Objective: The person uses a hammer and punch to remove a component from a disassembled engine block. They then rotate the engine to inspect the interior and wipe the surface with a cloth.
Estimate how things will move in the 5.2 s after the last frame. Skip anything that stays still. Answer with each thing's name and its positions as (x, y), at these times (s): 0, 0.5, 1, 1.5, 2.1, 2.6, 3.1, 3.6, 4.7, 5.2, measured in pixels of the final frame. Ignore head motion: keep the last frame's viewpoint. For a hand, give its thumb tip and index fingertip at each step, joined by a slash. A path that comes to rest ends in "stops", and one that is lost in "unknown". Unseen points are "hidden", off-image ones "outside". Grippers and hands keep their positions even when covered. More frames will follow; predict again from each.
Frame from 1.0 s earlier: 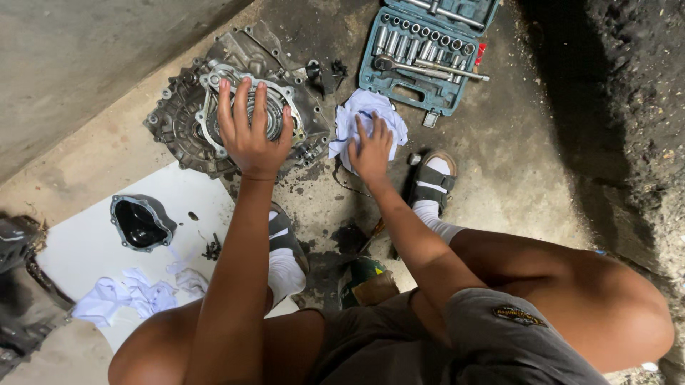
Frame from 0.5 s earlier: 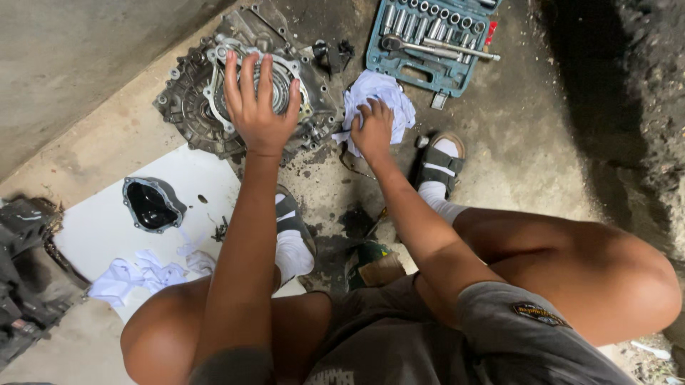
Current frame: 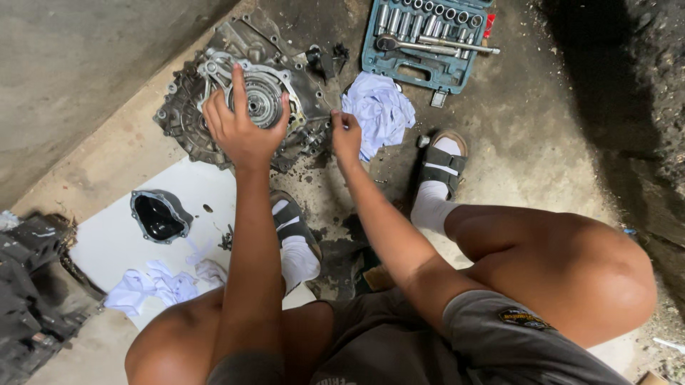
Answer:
gray metal engine block: (244, 96) (247, 98) (244, 93) (235, 71) (245, 81) (258, 85) (248, 100) (243, 118) stops
left hand: (283, 88)/(236, 58) (283, 98)/(241, 70) (285, 102)/(243, 70) (221, 61)/(171, 23) (230, 73)/(185, 40) (286, 88)/(231, 60) (291, 69)/(229, 34) (301, 78)/(234, 34) (308, 83)/(236, 28) unknown
right hand: (336, 99)/(334, 111) (342, 110)/(330, 127) (329, 91)/(325, 87) (322, 85)/(321, 86) (384, 106)/(400, 94) (368, 96)/(386, 75) (361, 125)/(359, 100) (346, 134)/(344, 125) (338, 191)/(349, 173) (405, 116)/(402, 108)

